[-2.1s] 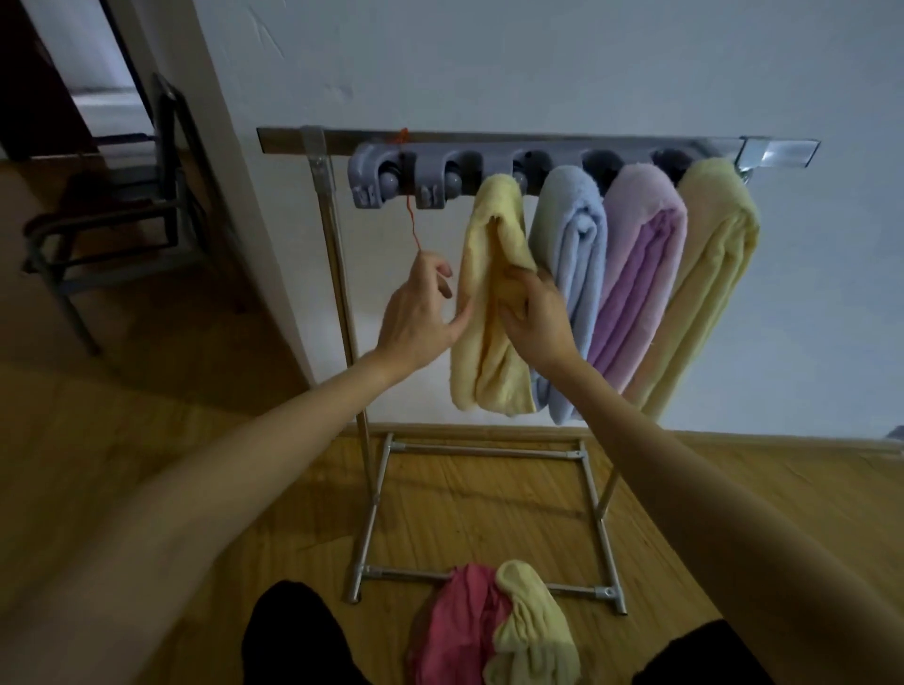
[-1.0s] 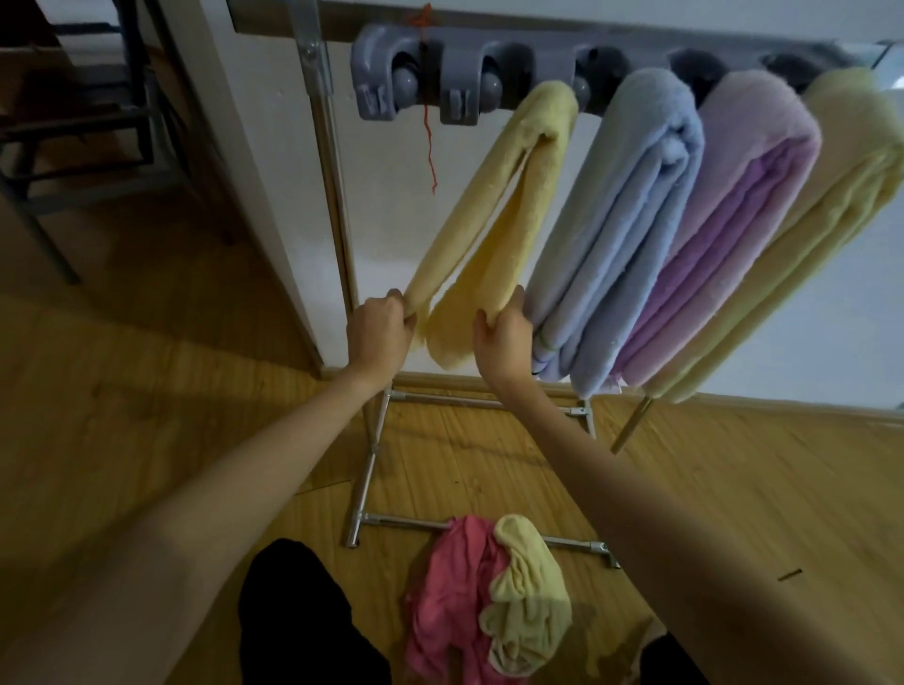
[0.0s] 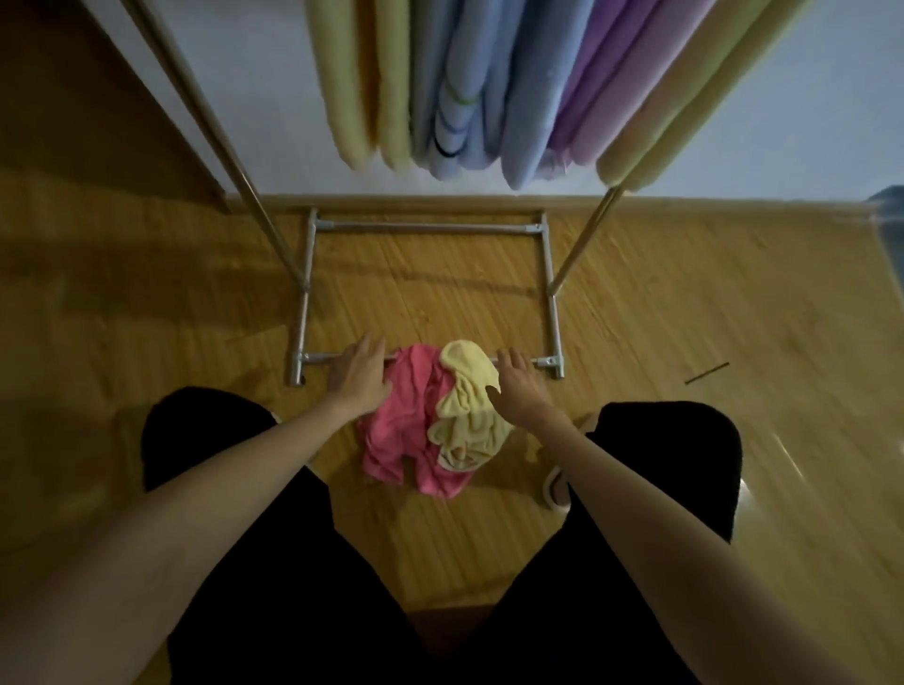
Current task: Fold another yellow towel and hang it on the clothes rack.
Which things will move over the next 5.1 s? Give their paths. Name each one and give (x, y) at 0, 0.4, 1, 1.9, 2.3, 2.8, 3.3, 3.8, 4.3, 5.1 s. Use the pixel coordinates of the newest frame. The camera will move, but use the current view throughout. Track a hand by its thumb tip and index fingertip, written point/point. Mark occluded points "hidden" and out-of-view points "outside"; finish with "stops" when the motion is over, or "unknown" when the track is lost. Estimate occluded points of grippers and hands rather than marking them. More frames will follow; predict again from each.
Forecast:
yellow towel with striped end: (469, 405) (469, 405) (471, 391) (471, 398) (504, 432) (528, 438) (511, 436) (488, 453) (438, 471) (492, 470)
left hand: (391, 378)/(380, 333) (426, 418)/(424, 386) (450, 411)/(442, 408) (453, 386)/(459, 368) (496, 390)/(536, 364) (492, 336)/(492, 308) (440, 325)/(421, 320) (374, 208)/(400, 259) (425, 394)/(382, 372) (413, 319)/(386, 371)
right hand: (487, 387)/(503, 347) (488, 423)/(495, 393) (479, 424)/(476, 398) (500, 429)/(496, 395) (505, 421)/(504, 398) (540, 393)/(528, 400) (536, 371)/(534, 392) (539, 371)/(532, 354) (637, 298)/(611, 291) (508, 305)/(490, 289)

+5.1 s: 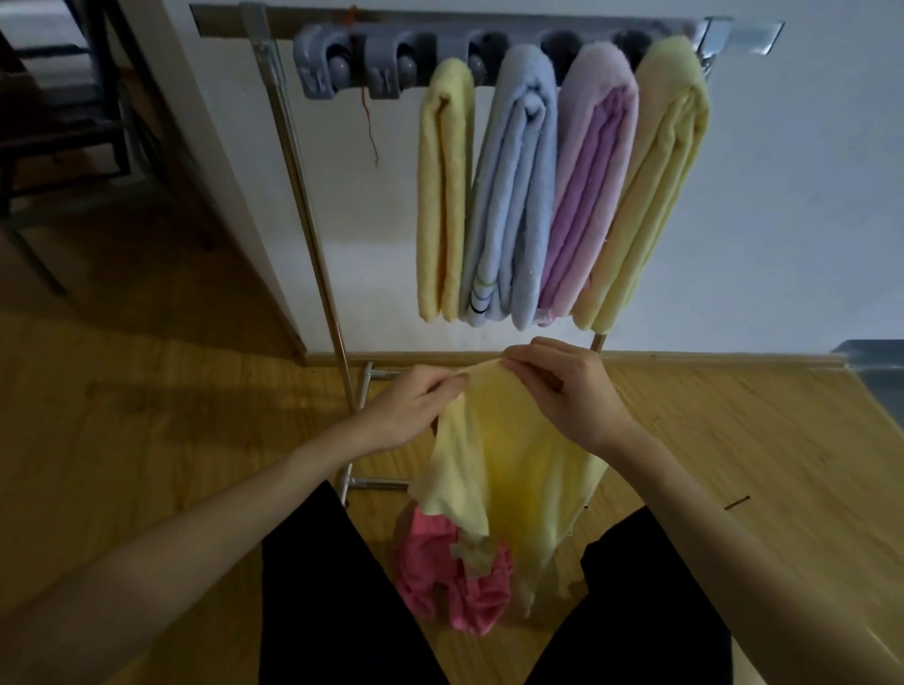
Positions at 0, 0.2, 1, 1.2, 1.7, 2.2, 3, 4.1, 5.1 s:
yellow towel with striped end: (508, 459) (496, 459) (420, 425) (417, 428) (438, 444) (447, 447) (454, 417) (468, 478) (457, 476)
left hand: (465, 375)/(449, 409) (449, 359)/(448, 393) (388, 315)/(404, 328) (388, 315)/(406, 326) (394, 313)/(412, 315) (369, 368)/(372, 382) (408, 351)/(415, 347) (413, 452)/(486, 433) (461, 388)/(445, 381)
right hand: (510, 359)/(502, 355) (510, 382)/(511, 379) (477, 422)/(471, 423) (464, 414)/(450, 413) (450, 398)/(452, 395) (497, 359)/(487, 368) (543, 346)/(541, 334) (507, 354)/(497, 346) (494, 369)/(508, 366)

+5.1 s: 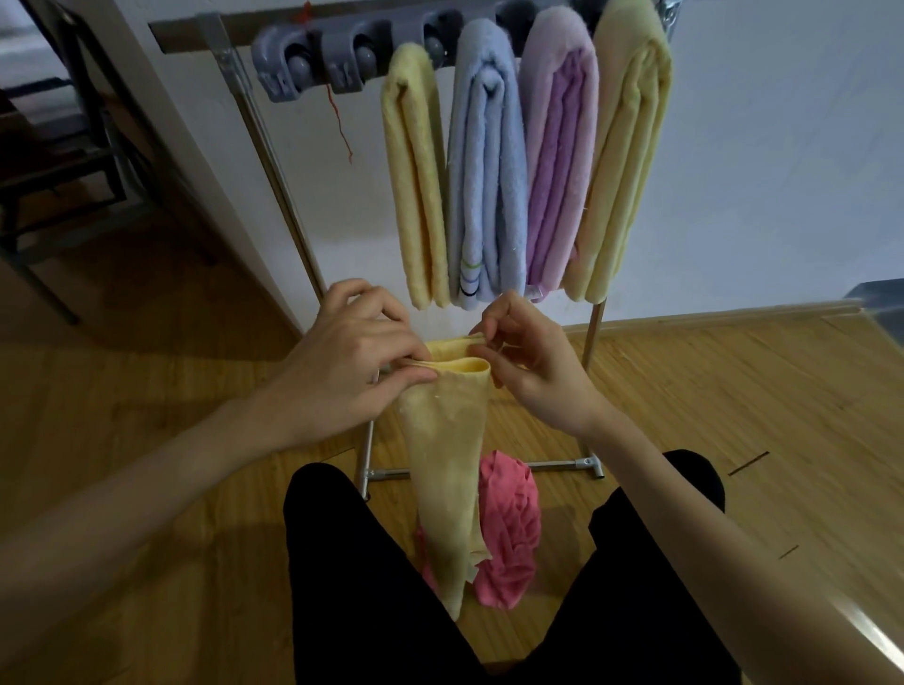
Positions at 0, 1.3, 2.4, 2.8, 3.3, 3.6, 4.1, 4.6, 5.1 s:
yellow towel with striped end: (448, 452) (455, 429) (456, 415) (468, 429) (431, 434) (429, 421) (427, 360) (435, 354) (376, 164)
left hand: (440, 367)/(428, 363) (423, 361)/(415, 337) (450, 464)/(448, 454) (441, 409)/(436, 427) (472, 381)/(475, 394) (454, 371)/(447, 385) (376, 363)/(390, 322) (370, 346)/(396, 340) (307, 179)/(307, 159)
right hand: (477, 347)/(489, 342) (462, 336)/(461, 324) (464, 283)/(473, 311) (579, 373)/(578, 376) (490, 422)/(462, 378) (458, 401)/(452, 395) (484, 333)/(480, 312) (494, 325)/(470, 354) (470, 169)/(426, 165)

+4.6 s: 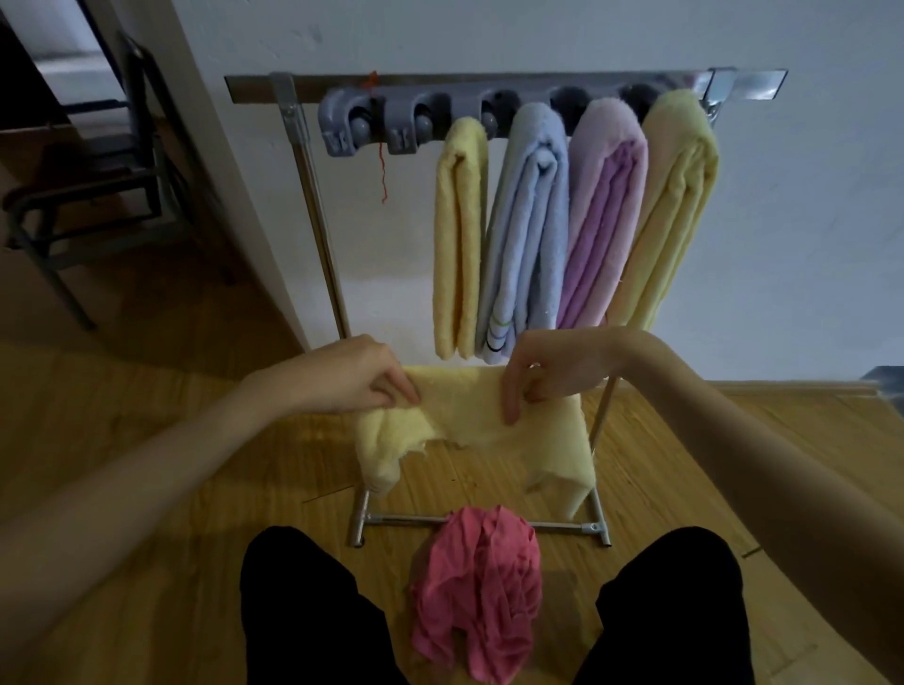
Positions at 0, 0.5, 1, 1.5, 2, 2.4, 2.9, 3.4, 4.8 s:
yellow towel with striped end: (466, 417) (431, 229) (465, 96) (472, 88) (477, 135) (470, 168) (489, 215) (498, 231) (471, 219)
left hand: (401, 402)/(428, 397) (363, 236)/(364, 217) (372, 131)/(401, 72) (398, 110)/(423, 68) (417, 168)/(445, 111) (423, 203)/(442, 156) (443, 284)/(417, 266) (438, 303)/(438, 288) (400, 292)/(391, 284)
right hand: (529, 392)/(503, 422) (519, 240)/(476, 231) (516, 119)/(512, 122) (501, 123)/(500, 112) (524, 170)/(510, 143) (507, 215)/(494, 183) (494, 256)/(510, 202) (504, 284)/(518, 282) (476, 311)/(471, 314)

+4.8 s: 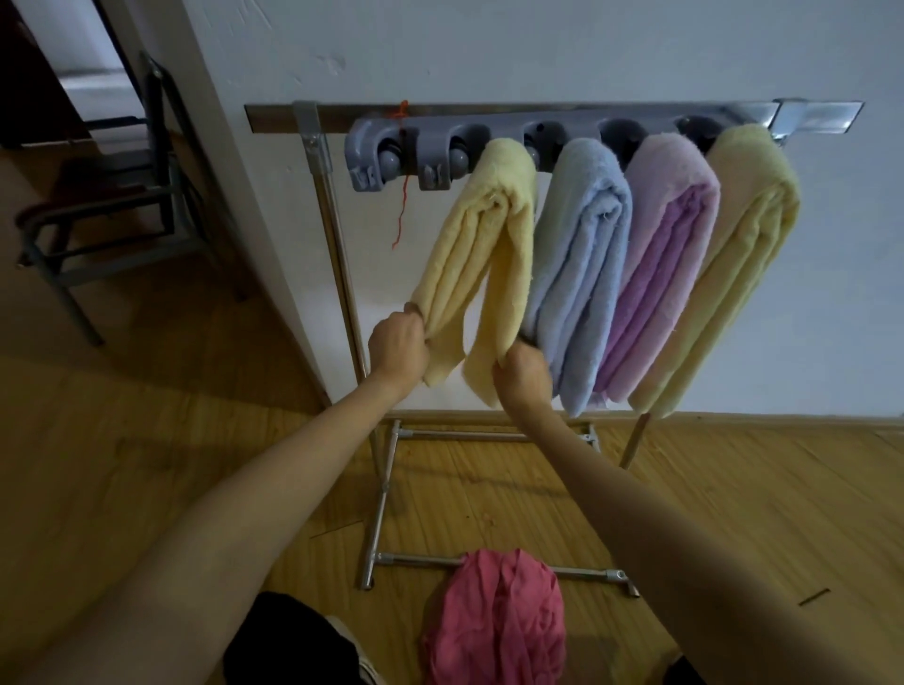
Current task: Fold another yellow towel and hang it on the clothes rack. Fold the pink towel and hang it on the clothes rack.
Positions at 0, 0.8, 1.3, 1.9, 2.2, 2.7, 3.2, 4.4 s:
yellow towel with striped end: (501, 254) (558, 336) stops
bright pink towel: (497, 619) (497, 619) (497, 619) (534, 531) (532, 544) (542, 557) (615, 661) outside
left hand: (425, 334)/(415, 324) (455, 489)/(448, 445) (467, 625)/(469, 594) (506, 614)/(525, 598) (507, 600)/(513, 607) (517, 574)/(517, 573) (479, 543)/(481, 541) (536, 601)/(538, 603)
right hand: (507, 355)/(501, 358) (540, 474)/(539, 429) (546, 642)/(544, 600) (538, 672)/(533, 644) (540, 666)/(538, 631) (538, 645)/(541, 642) (593, 648)/(592, 655) (579, 482)/(570, 484)

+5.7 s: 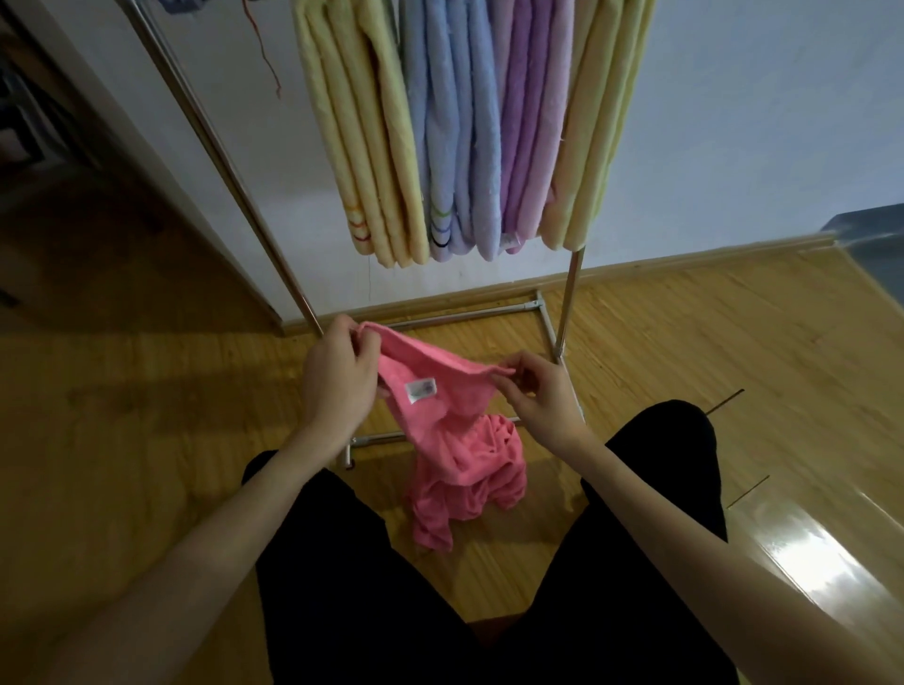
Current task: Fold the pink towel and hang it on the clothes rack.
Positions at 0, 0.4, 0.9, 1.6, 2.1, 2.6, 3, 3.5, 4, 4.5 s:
bright pink towel: (445, 403) (436, 419) (442, 422) (438, 417) (444, 412) (444, 419) (439, 429) (443, 426) stops
left hand: (368, 325)/(372, 338) (372, 341)/(367, 366) (378, 327)/(390, 344) (362, 322)/(370, 338) (355, 346)/(358, 347) (395, 416)/(450, 394) (377, 408)/(419, 410) (421, 378)/(414, 375) (438, 353)/(420, 349) (445, 334)/(418, 343)
right hand: (491, 378)/(494, 376) (492, 383)/(496, 383) (463, 405)/(457, 401) (470, 384)/(464, 384) (502, 327)/(505, 311) (478, 307)/(471, 300) (464, 319)/(449, 310) (453, 330)/(450, 320) (465, 340)/(452, 326) (462, 357)/(450, 325)

